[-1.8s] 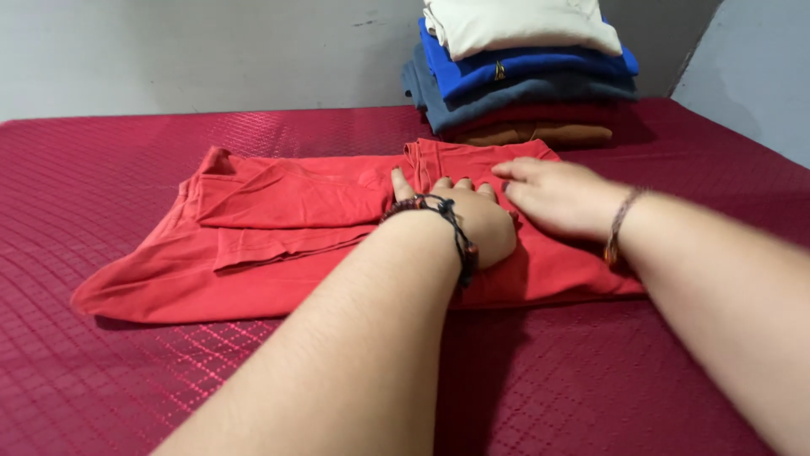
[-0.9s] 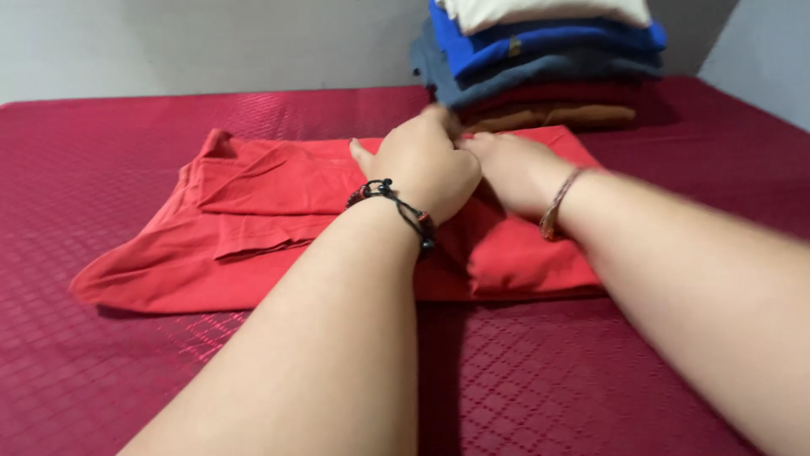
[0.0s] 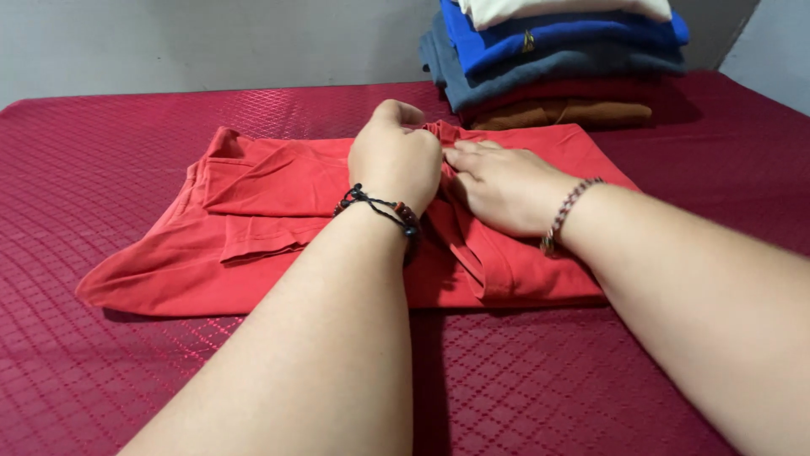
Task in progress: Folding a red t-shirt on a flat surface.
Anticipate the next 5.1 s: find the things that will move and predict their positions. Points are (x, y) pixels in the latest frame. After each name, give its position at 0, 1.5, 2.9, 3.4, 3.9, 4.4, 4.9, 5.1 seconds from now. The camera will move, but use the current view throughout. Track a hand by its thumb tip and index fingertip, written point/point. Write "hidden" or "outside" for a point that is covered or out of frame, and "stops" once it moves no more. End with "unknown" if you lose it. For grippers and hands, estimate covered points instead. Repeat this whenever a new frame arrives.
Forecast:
red t-shirt: (323, 220) (348, 216) (375, 222) (446, 249) (430, 210) (427, 216) (428, 220) (399, 220)
left hand: (416, 136)/(418, 116) (457, 176)/(454, 151) (499, 205)/(497, 190) (497, 184)/(474, 167) (416, 161)/(385, 144) (379, 165)/(337, 151) (299, 138)/(276, 126) (254, 145)/(246, 135)
right hand: (460, 175)/(448, 154) (479, 186)/(476, 152) (582, 158)/(612, 161) (584, 120)/(597, 108) (488, 170)/(494, 132) (465, 170)/(470, 127) (429, 189)/(449, 155) (388, 151)/(403, 148)

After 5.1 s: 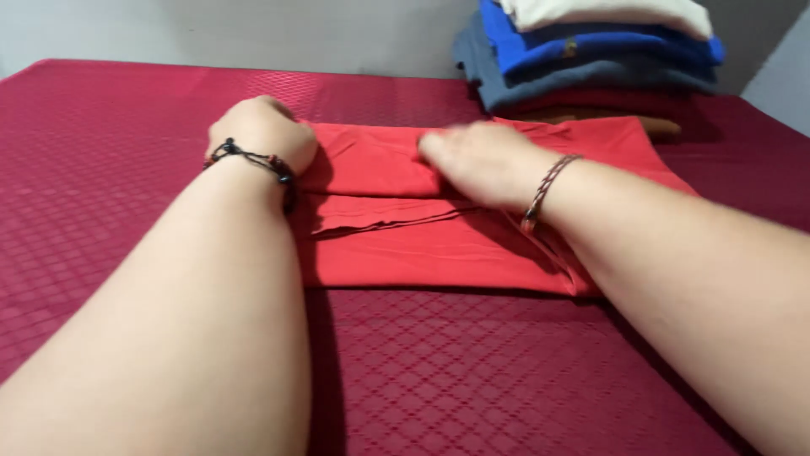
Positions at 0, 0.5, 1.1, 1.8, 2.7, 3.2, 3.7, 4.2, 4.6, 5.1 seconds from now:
red t-shirt: (430, 209) (442, 207) (454, 209) (462, 209) (464, 206) (456, 206) (452, 207) (454, 208) (445, 210) (456, 202)
left hand: (298, 124)/(289, 114) (287, 110)/(312, 104) (357, 120)/(311, 120) (359, 122)/(333, 125) (368, 119)/(343, 130) (340, 97)/(334, 101) (340, 131)/(320, 127) (352, 131)/(323, 117) (315, 140)/(311, 142) (344, 134)/(325, 143)
right hand: (432, 140)/(440, 140) (446, 142)/(446, 102) (450, 153)/(449, 113) (461, 131)/(484, 112) (460, 133)/(467, 115) (453, 149)/(451, 145) (450, 150)/(447, 149) (458, 142)/(441, 137) (453, 146)/(433, 147) (470, 121)/(440, 110)

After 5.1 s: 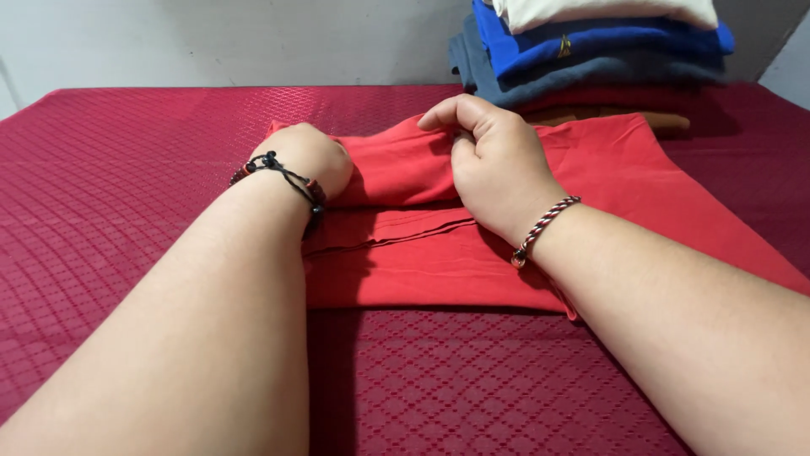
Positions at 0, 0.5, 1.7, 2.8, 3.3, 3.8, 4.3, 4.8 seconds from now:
red t-shirt: (451, 215) (454, 217) (431, 221) (455, 217) (452, 214) (413, 206) (420, 204) (420, 209)
left hand: (336, 150)/(319, 160) (341, 119)/(322, 124) (405, 172)/(376, 150) (398, 167)/(354, 156) (404, 162)/(357, 148) (545, 167)/(510, 137) (551, 169)/(509, 140) (559, 166)/(522, 142)
right hand: (457, 135)/(426, 125) (446, 142)/(424, 136) (435, 165)/(437, 130) (490, 138)/(493, 137) (535, 141)/(525, 137) (570, 162)/(557, 154) (579, 163)/(603, 126) (564, 166)/(593, 134)

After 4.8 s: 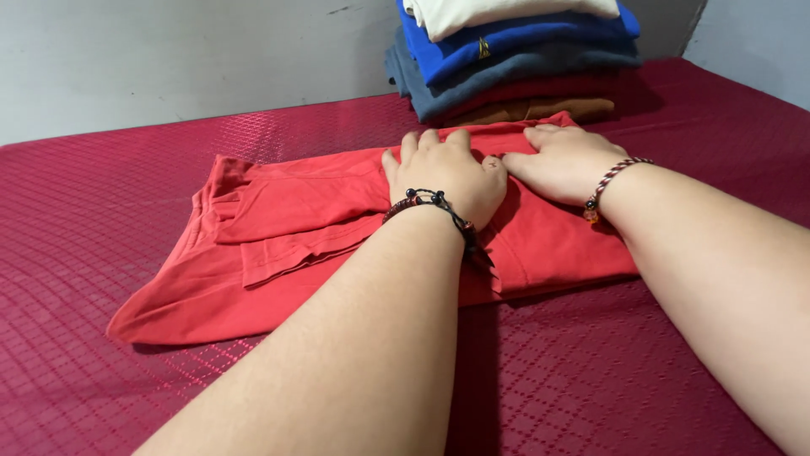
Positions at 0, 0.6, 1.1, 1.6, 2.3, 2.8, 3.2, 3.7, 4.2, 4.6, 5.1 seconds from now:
red t-shirt: (373, 218) (368, 221) (355, 223) (408, 215) (378, 222) (407, 235) (383, 243) (375, 240) (372, 240) (391, 243) (402, 239)
left hand: (491, 160)/(459, 141) (465, 173)/(442, 152) (472, 172)/(463, 161) (546, 186)/(513, 169) (513, 188)/(484, 174) (410, 115)/(457, 134) (409, 133)/(425, 145) (374, 129)/(392, 135) (391, 172)/(388, 156) (383, 171)/(381, 154) (383, 172)/(384, 164)
right hand: (504, 159)/(530, 124) (567, 150)/(586, 135) (582, 133)/(585, 108) (591, 140)/(592, 112) (611, 148)/(580, 149) (435, 157)/(405, 129) (440, 102)/(431, 100) (412, 139)/(416, 128) (413, 188)/(414, 129) (426, 189)/(426, 158) (443, 160)/(471, 126)

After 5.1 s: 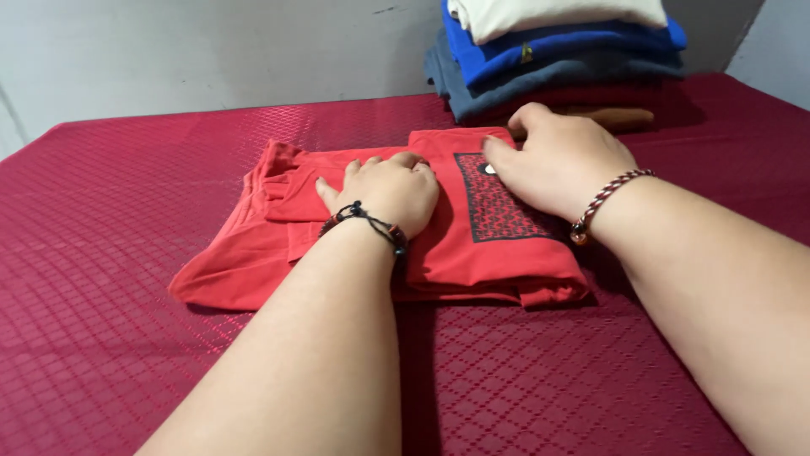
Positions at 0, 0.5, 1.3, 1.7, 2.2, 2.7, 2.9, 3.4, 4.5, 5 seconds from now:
red t-shirt: (430, 234) (467, 222) (454, 236) (445, 250) (453, 232) (409, 204) (407, 204) (400, 209) (522, 204) (430, 197)
left hand: (418, 167)/(418, 160) (453, 181)/(443, 170) (459, 189)/(435, 138) (497, 237)/(432, 149) (475, 145)/(467, 107) (535, 138)/(505, 146) (523, 160)/(505, 144) (509, 182)/(493, 168) (454, 67)/(505, 92) (394, 122)/(405, 137)
right hand: (477, 159)/(506, 129) (527, 127)/(532, 109) (474, 175)/(461, 159) (455, 164)/(438, 142) (481, 185)/(481, 172) (518, 172)/(515, 169) (529, 157)/(540, 133) (569, 168)/(575, 182) (589, 60)/(538, 77) (533, 160)/(521, 155)

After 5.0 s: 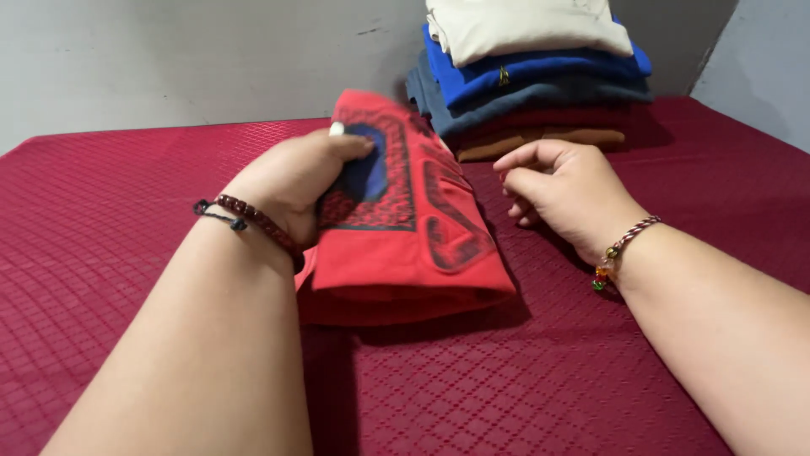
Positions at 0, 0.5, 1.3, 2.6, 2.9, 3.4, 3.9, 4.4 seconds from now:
red t-shirt: (405, 215) (397, 228) (418, 251) (405, 238) (423, 231) (431, 225) (468, 191) (360, 157)
left hand: (369, 143)/(380, 157) (340, 179)/(331, 140) (365, 200)/(364, 198) (350, 187)/(353, 187) (371, 185)/(363, 178) (363, 180)/(355, 178) (378, 148)/(388, 159) (248, 97)/(351, 71)
right hand: (503, 180)/(493, 175) (419, 184)/(425, 163) (375, 177)/(371, 173) (413, 196)/(413, 171) (446, 176)/(451, 154) (441, 169)/(444, 168) (459, 127)/(437, 122) (434, 198)/(357, 149)

